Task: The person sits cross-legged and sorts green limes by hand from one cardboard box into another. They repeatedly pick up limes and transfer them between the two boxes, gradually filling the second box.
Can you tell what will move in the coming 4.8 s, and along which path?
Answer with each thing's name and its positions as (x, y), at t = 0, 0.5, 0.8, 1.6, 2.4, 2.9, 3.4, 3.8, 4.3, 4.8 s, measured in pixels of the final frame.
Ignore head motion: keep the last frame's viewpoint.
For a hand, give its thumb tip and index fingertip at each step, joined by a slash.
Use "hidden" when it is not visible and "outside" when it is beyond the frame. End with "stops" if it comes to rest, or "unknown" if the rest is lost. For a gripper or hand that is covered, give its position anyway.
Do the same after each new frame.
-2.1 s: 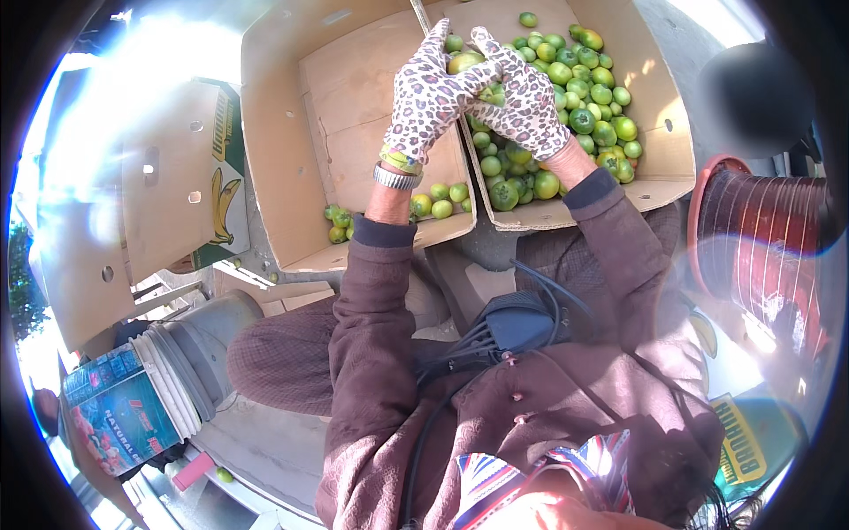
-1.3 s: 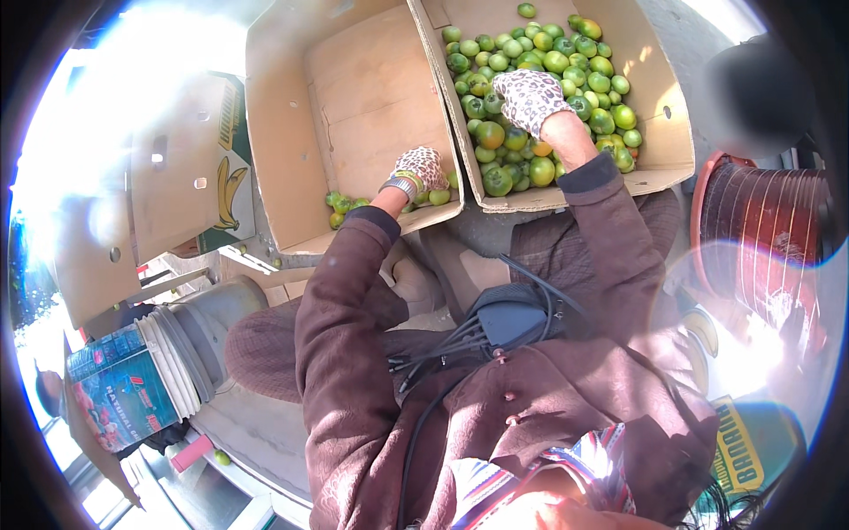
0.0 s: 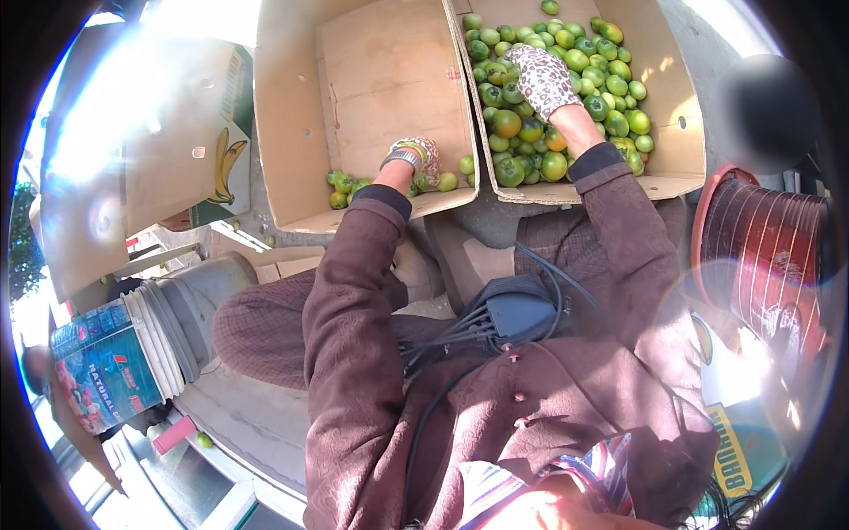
orange-tinged green lime: (431, 116) (432, 67) (476, 62) hidden hidden hidden hidden hidden hidden hidden
light green lime: (467, 164) (467, 164) (467, 164) (467, 164) (467, 164) (468, 131) (468, 98) (468, 72) hidden hidden
left hand: (431, 186)/(427, 169) (423, 64)/(435, 53) (439, 70)/(443, 53) (462, 148)/(450, 143) (426, 134)/(414, 125) (477, 169)/(469, 158) (452, 144)/(449, 141) (457, 68)/(460, 60) (450, 165)/(432, 154) (454, 178)/(449, 169)
right hand: (519, 75)/(508, 54) (446, 92)/(443, 45) (468, 73)/(463, 41) (526, 42)/(520, 22) (514, 59)/(492, 38) (516, 61)/(497, 46) (510, 51)/(499, 33) (465, 82)/(453, 53) (519, 55)/(511, 33) (532, 47)/(516, 27)

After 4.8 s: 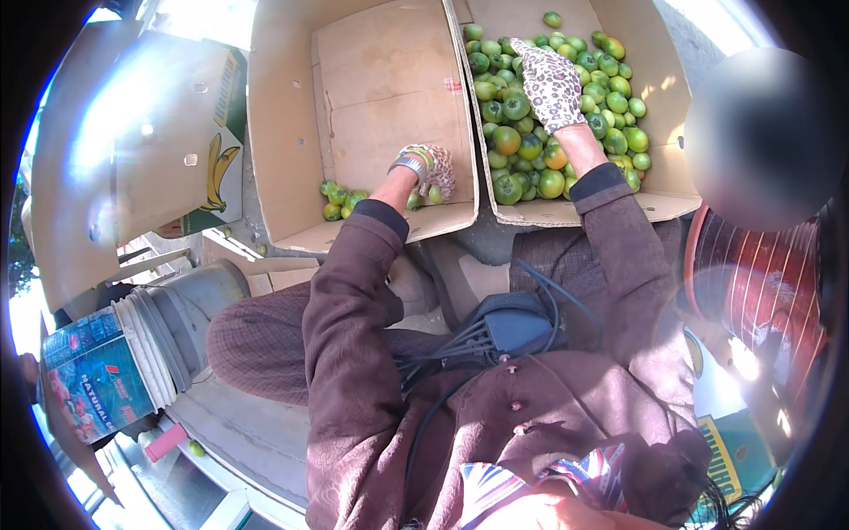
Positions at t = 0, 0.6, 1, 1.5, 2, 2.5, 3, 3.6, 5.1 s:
pale green lime: (434, 195) (454, 85) hidden hidden hidden hidden hidden hidden hidden
green lime: (414, 200) (414, 200) (414, 200) (421, 155) (434, 81) hidden hidden hidden hidden
green lime: (383, 205) (383, 205) (383, 205) (383, 205) (383, 205) (383, 205) (409, 152) (449, 78) hidden
yellow-green lime: hidden hidden (355, 204) (355, 204) (355, 204) (355, 204) hidden hidden (440, 78)
left hand: (447, 194)/(442, 185) (456, 89)/(455, 67) (398, 127)/(393, 117) (415, 205)/(416, 191) (424, 82)/(427, 72) (373, 176)/(364, 164) (388, 212)/(384, 197) (449, 81)/(440, 74) (448, 83)/(432, 74)
right hand: (530, 63)/(515, 42) (458, 103)/(451, 64) (508, 71)/(504, 40) (522, 57)/(509, 42) (446, 105)/(439, 59) (500, 67)/(490, 40) (513, 72)/(499, 49) (453, 104)/(450, 53) (584, 119)/(587, 93)

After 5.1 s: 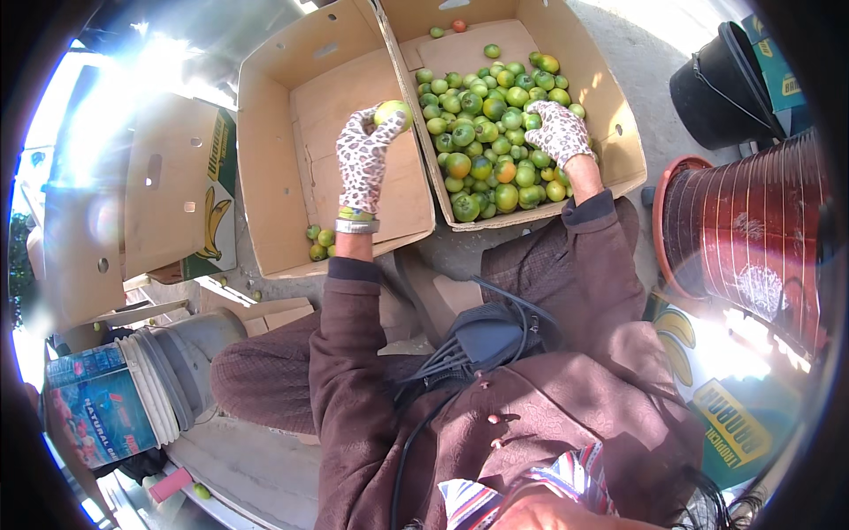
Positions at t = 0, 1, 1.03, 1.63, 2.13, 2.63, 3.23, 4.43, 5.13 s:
small green lime: hidden (348, 231) (348, 231) hidden hidden (404, 172) hidden hidden hidden
green lime: (326, 237) (326, 237) (326, 237) hidden hidden hidden hidden (503, 119) hidden
left hand: (401, 119)/(388, 114) (484, 114)/(485, 116) (476, 108)/(479, 110) (365, 224)/(361, 212) (376, 194)/(370, 199) (459, 174)/(453, 155) (333, 229)/(327, 217) (525, 141)/(501, 108) (312, 221)/(308, 212)
right hand: (530, 132)/(530, 109) (569, 125)/(570, 113) (568, 124)/(570, 113) unknown

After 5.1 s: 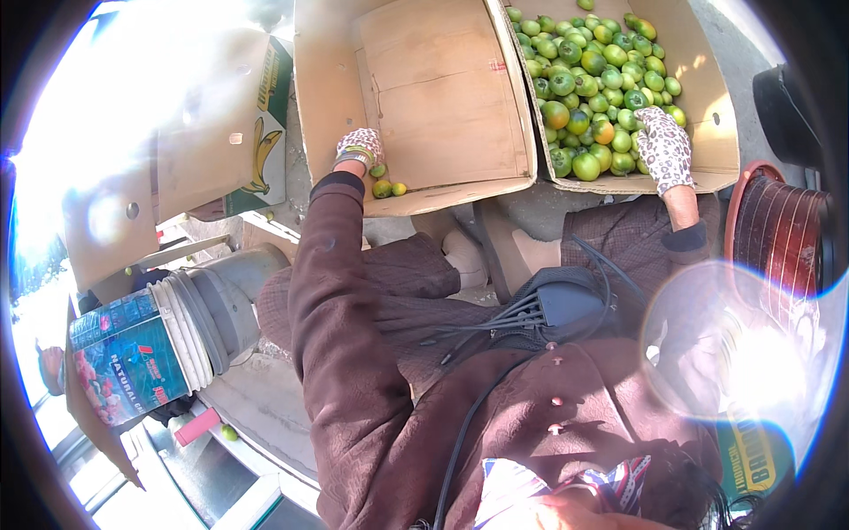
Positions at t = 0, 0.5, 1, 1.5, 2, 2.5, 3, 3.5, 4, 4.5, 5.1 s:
green lime: (378, 170) (453, 148) (531, 132) (601, 123) hidden hidden hidden hidden hidden hidden hidden
olive-yellow lime: (382, 188) (382, 188) (382, 188) (382, 188) (398, 147) (418, 97) (659, 146) hidden hidden hidden hidden
left hand: (376, 156)/(371, 146) (393, 151)/(387, 144) (622, 102)/(610, 73) (434, 68)/(427, 60) (394, 188)/(390, 180) (421, 114)/(412, 108) (653, 125)/(632, 96) (397, 192)/(387, 179) (418, 127)/(415, 136) (634, 125)/(623, 102) (578, 31)/(570, 27)
right hand: (646, 130)/(640, 112) (652, 121)/(653, 101) (621, 122)/(642, 78) (614, 134)/(600, 104) (624, 139)/(614, 115) (640, 110)/(643, 84) (627, 123)/(643, 86) (634, 147)/(644, 136) (627, 121)/(634, 113) (631, 114)/(627, 89) (682, 110)/(675, 93)

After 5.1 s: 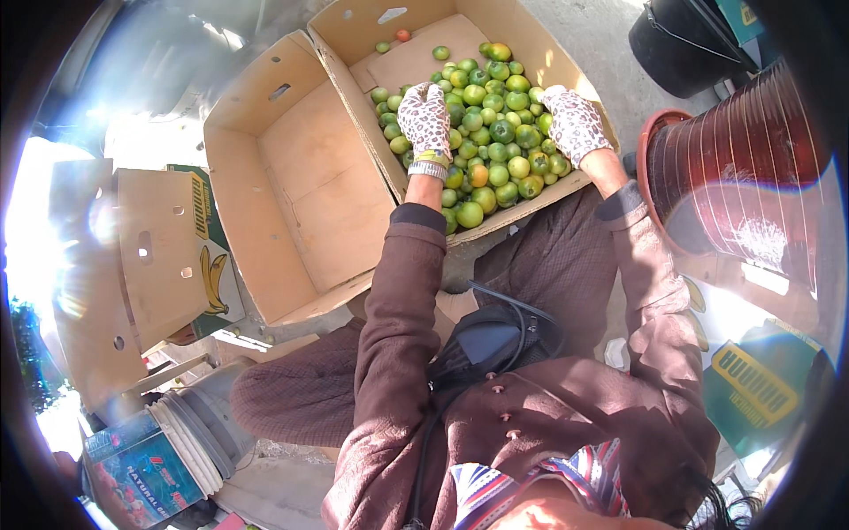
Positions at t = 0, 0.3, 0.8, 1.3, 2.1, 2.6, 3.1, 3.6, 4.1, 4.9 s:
dark green lime: hidden hidden hidden (359, 81) hidden hidden hidden (388, 179) stops
pale yellow-green lime: hidden hidden hidden hidden hidden (423, 53) (321, 108) (378, 150) stops
large yellow-green lime: hidden hidden hidden hidden hidden hidden hidden hidden (462, 96) (356, 89)
left hand: (435, 87)/(429, 85) (424, 80)/(421, 77) (457, 77)/(445, 80) (367, 71)/(351, 62) (386, 153)/(388, 155) (362, 88)/(337, 74) (331, 104)/(320, 98) (390, 146)/(391, 148) (377, 137)/(380, 145) (362, 91)/(352, 72)
right hand: (555, 115)/(543, 101) (484, 114)/(484, 109) (468, 97)/(464, 82) (453, 81)/(449, 63) (466, 138)/(461, 131) (440, 80)/(431, 45) (451, 83)/(435, 55) (468, 120)/(457, 101) (465, 107)/(462, 80) (382, 107)/(370, 71)

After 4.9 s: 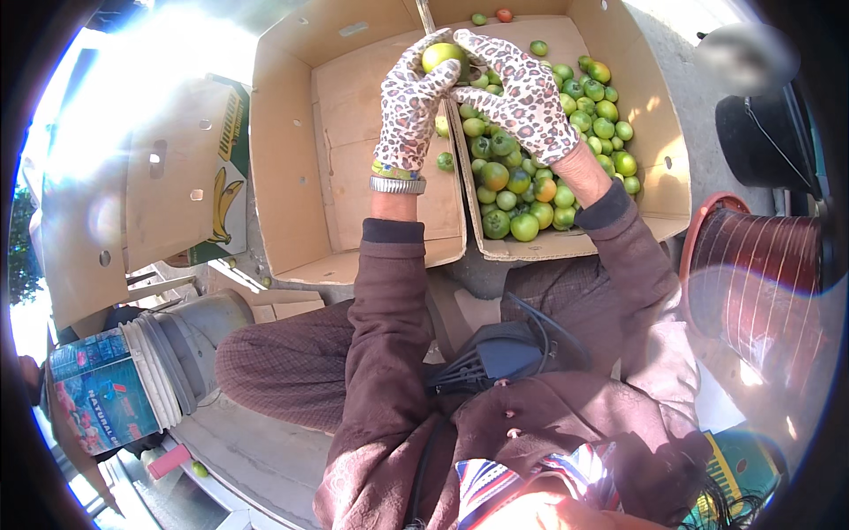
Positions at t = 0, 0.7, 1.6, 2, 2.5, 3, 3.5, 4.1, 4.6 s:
large yellow-green lime: (443, 60) (426, 142) (433, 145) stops
green lime: hidden hidden (401, 81) (408, 105) (414, 126) (424, 111) stops
bright green lime: hidden hidden hidden hidden hidden (548, 87) (382, 80) (415, 129) (423, 129)
left hand: (448, 63)/(439, 38) (412, 156)/(411, 152) (398, 69)/(397, 59) (404, 130)/(400, 133) (406, 111)/(404, 119) (415, 52)/(413, 38) (402, 77)/(387, 62) (408, 126)/(401, 119) (425, 53)/(417, 38)
right hand: (465, 89)/(465, 45) (498, 156)/(485, 128) (541, 93)/(541, 73) (575, 153)/(566, 140) (568, 149)/(563, 146) (549, 105)/(553, 66) (511, 87)/(504, 57) (517, 117)/(509, 95) (496, 83)/(500, 45)

